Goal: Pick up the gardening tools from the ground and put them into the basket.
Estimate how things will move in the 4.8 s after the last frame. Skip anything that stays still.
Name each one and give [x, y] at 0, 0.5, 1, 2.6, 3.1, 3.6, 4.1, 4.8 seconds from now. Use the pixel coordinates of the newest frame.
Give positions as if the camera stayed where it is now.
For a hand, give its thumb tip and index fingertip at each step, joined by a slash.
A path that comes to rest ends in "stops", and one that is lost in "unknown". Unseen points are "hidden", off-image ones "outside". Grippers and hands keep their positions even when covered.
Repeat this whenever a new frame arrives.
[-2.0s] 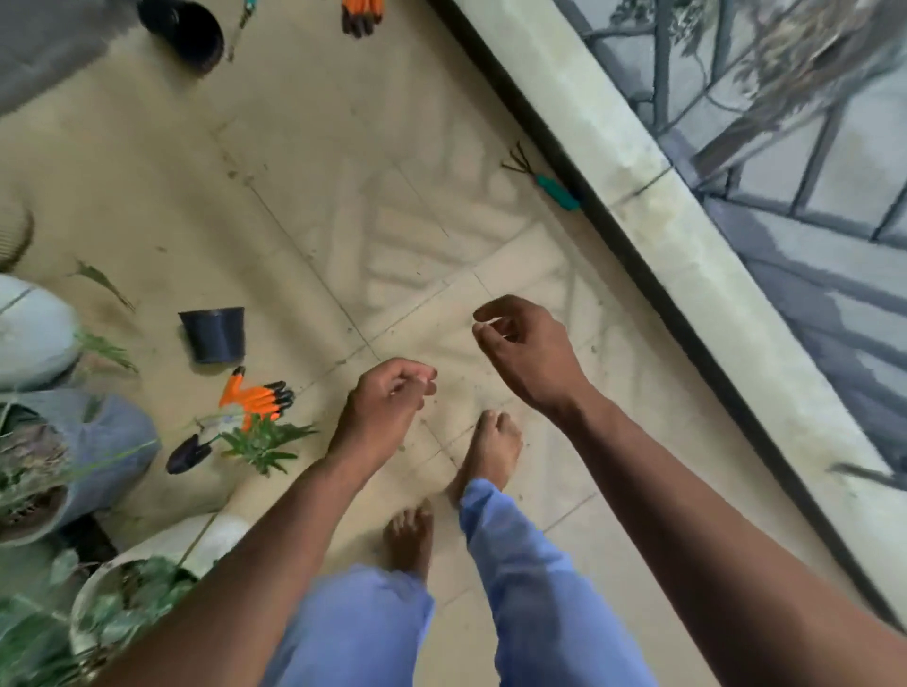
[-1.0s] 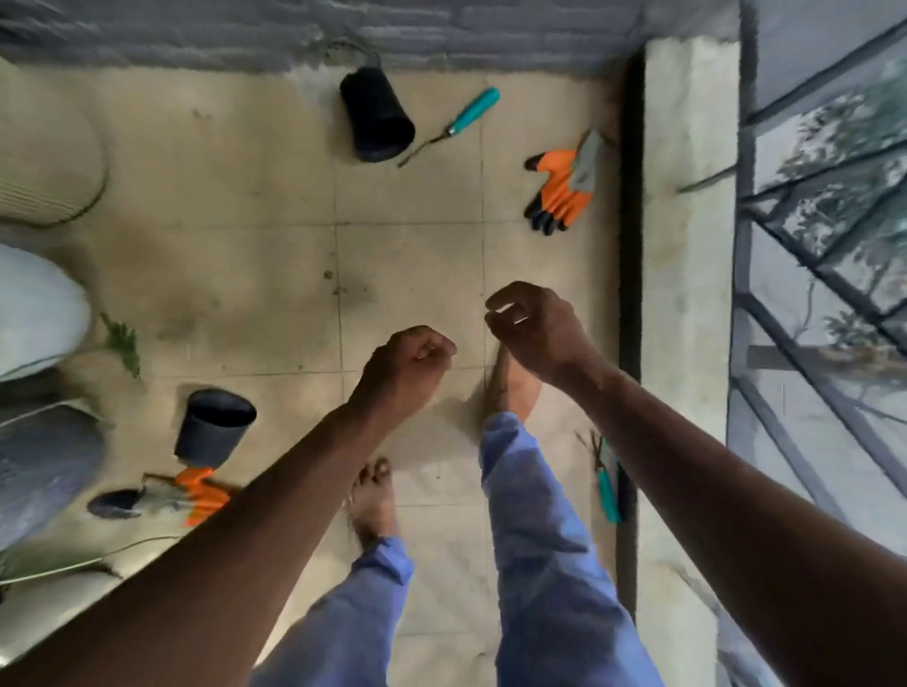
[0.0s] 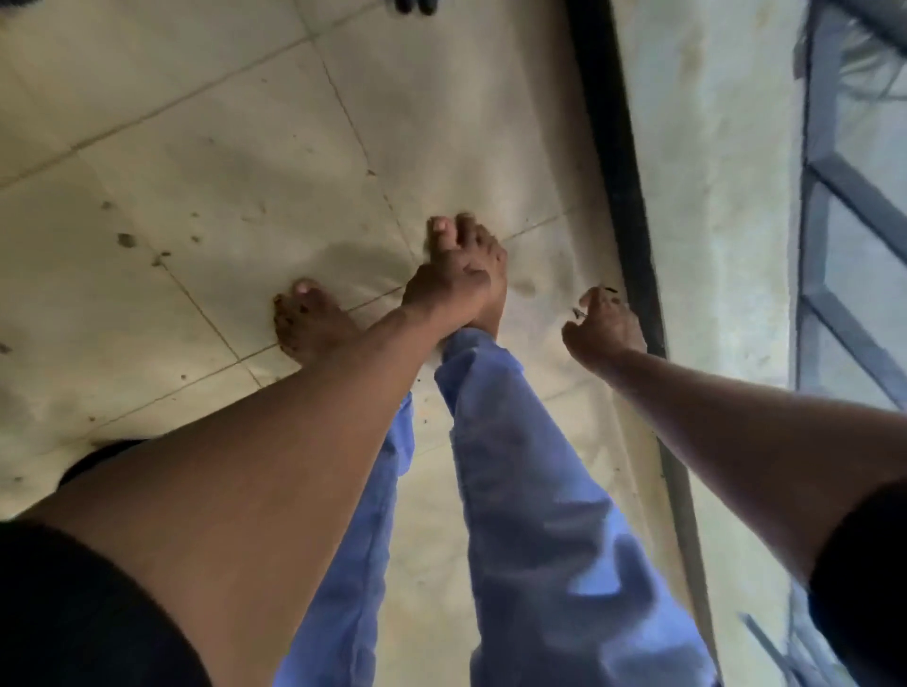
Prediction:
three-pronged hand rake with teal handle: [590, 309] [600, 320] [575, 345] [249, 189] [262, 203] [266, 241] [437, 503] outside
thin weeder with teal handle: outside outside outside outside [240, 39] [426, 110] outside outside
left hand: [478, 280]/[460, 244] [504, 279]/[483, 257] [479, 248]/[482, 246] [226, 176]/[247, 188] [234, 170]/[265, 188] [261, 223]/[288, 260] [497, 608]/[461, 624] outside
right hand: [575, 326]/[582, 307] [597, 334]/[624, 310] [553, 303]/[574, 301] [399, 227]/[421, 215] [219, 25]/[231, 32] [391, 104]/[383, 124] [700, 675]/outside outside

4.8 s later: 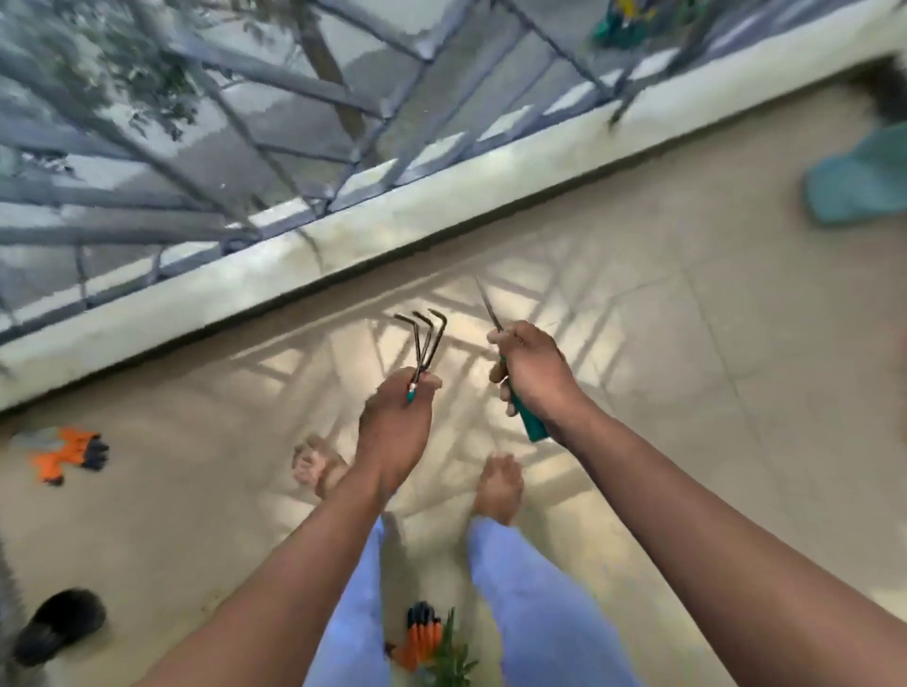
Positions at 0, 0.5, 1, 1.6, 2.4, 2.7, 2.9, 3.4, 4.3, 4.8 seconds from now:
three-pronged hand rake with teal handle: [414, 385] [666, 246] [889, 106] outside [899, 142] outside outside [880, 177] [880, 187] [880, 187]
thin weeder with teal handle: [507, 361] [709, 278] outside outside [856, 179] stops
left hand: [430, 376]/[441, 382] [666, 250]/[671, 274] [895, 110]/[875, 124] outside outside/[900, 148] outside outside [882, 159]/[869, 162] outside outside
right hand: [502, 339]/[490, 344] [727, 257]/[708, 253] outside outside [892, 179]/[888, 176] outside [904, 148]/[896, 157] [873, 186]/[871, 191] outside outside

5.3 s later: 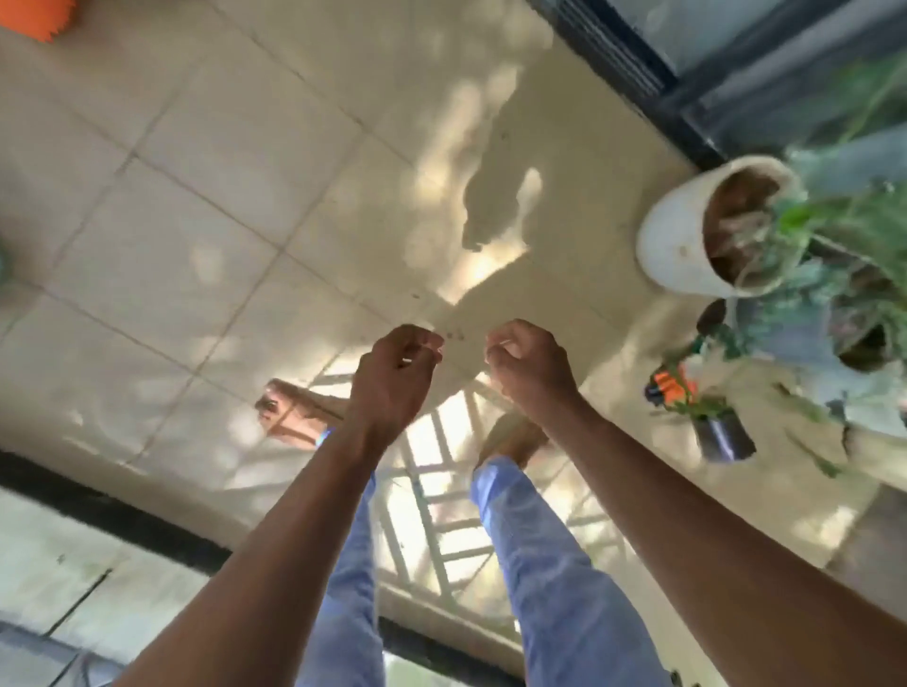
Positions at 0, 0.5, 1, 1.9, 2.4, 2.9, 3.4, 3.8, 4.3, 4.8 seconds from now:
black trowel with teal handle: hidden [705, 338] [705, 338] [705, 338] [697, 348] [711, 388] [738, 457] [608, 409] [306, 357] [127, 331]
orange and grey gardening glove: [673, 384] [673, 384] [673, 384] [656, 379] [644, 394] [673, 407] [669, 411] [669, 411] [669, 411] hidden
left hand: [432, 350]/[446, 346] [696, 406]/[709, 409] [842, 430]/[835, 438] [693, 409]/[689, 406] [688, 411]/[687, 412] [718, 433]/[720, 433] [748, 460]/[746, 466] [625, 406]/[618, 415] [308, 352]/[320, 354] [129, 320]/[141, 322]
right hand: [489, 348]/[484, 345] [732, 415]/[723, 410] [793, 469]/[777, 467] [681, 405]/[677, 403] [657, 436]/[639, 439] [725, 396]/[729, 401] [744, 469]/[730, 474] [625, 424]/[621, 436] [394, 319]/[395, 327] [175, 204]/[169, 215]

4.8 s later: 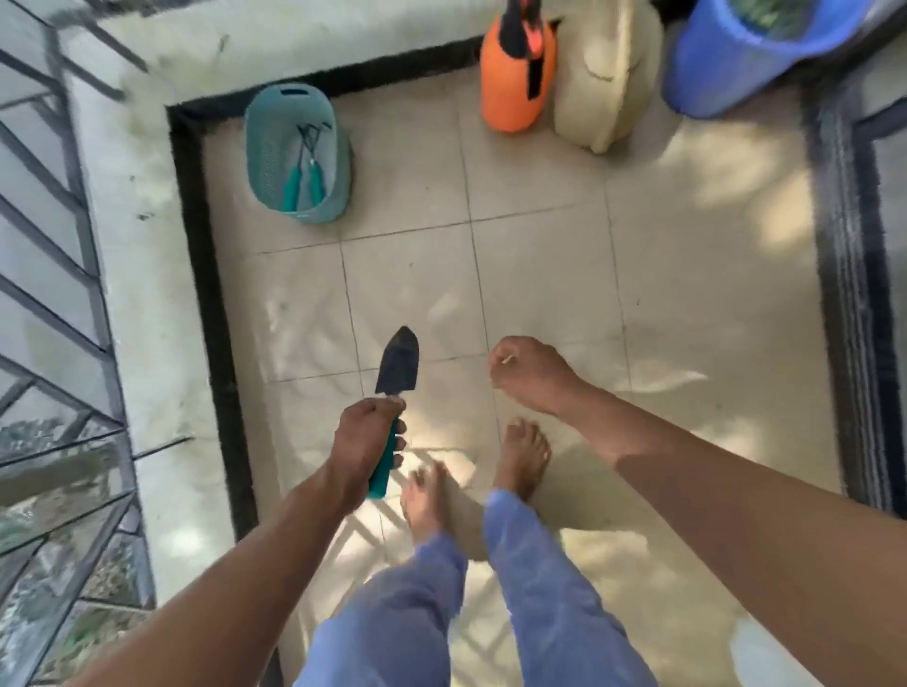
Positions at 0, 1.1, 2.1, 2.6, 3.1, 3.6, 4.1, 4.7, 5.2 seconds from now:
black trowel with teal handle: [391, 408] [287, 160] [313, 167] [319, 168] [313, 164] [313, 164] [313, 164] hidden hidden
left hand: [400, 407]/[404, 412] [292, 167]/[285, 172] [321, 194]/[295, 181] [325, 188]/[298, 174] [313, 168]/[281, 151] [294, 203]/[269, 212] [320, 337]/[300, 352] [395, 613]/[396, 615] outside
right hand: [497, 372]/[486, 374] [322, 167]/[316, 125] [324, 160]/[322, 117] [324, 163]/[322, 120] [315, 156]/[308, 118] [283, 145]/[267, 121] [288, 289]/[280, 275] [334, 603]/[322, 586] outside

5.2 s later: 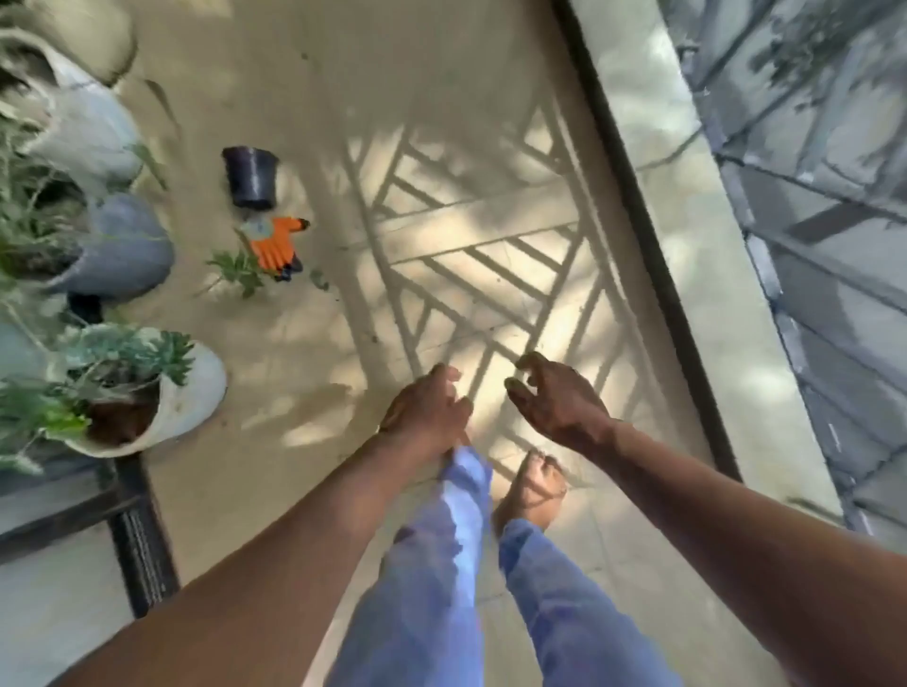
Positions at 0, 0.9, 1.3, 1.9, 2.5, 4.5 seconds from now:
orange and grey gardening glove: [272, 244] [272, 244] [272, 244] [290, 243] [215, 77] hidden
left hand: [464, 398]/[458, 378] [297, 222]/[296, 232] unknown
right hand: [509, 379]/[519, 368] [339, 160]/[354, 170] [299, 116]/[311, 128] [293, 151]/[301, 157] [196, 67]/[230, 74] [437, 24]/[436, 42]

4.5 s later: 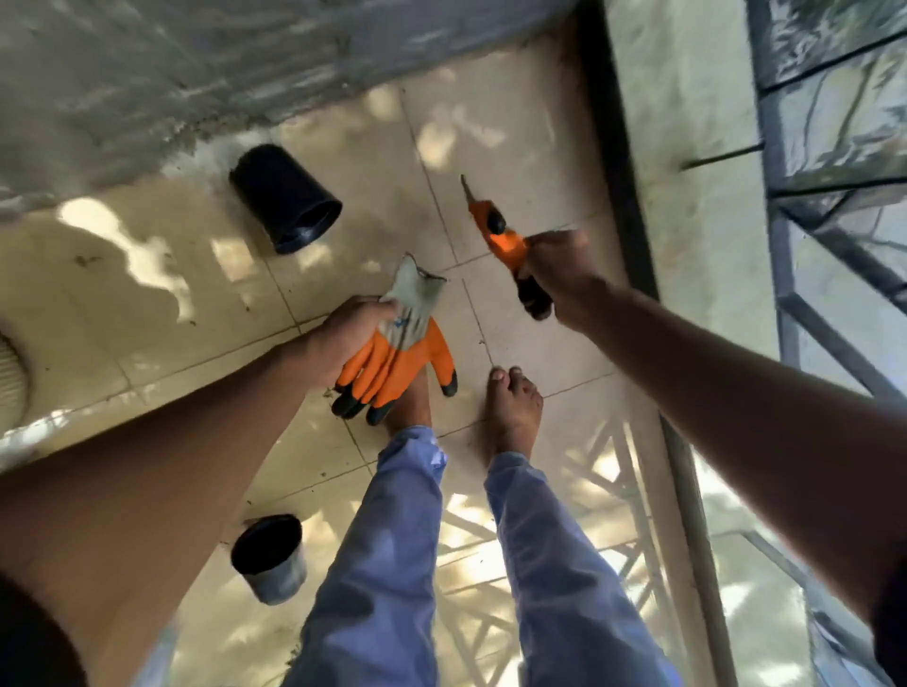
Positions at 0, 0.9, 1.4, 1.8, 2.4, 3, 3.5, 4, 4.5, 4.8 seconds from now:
orange and grey gardening glove: hidden [467, 527] [625, 645] outside outside outside outside outside outside outside
orange and grey gardening glove: [507, 249] [493, 450] [689, 655] outside outside outside outside outside outside outside
right hand: [502, 377]/[498, 389] [554, 514]/[542, 461] outside outside outside outside outside outside outside outside

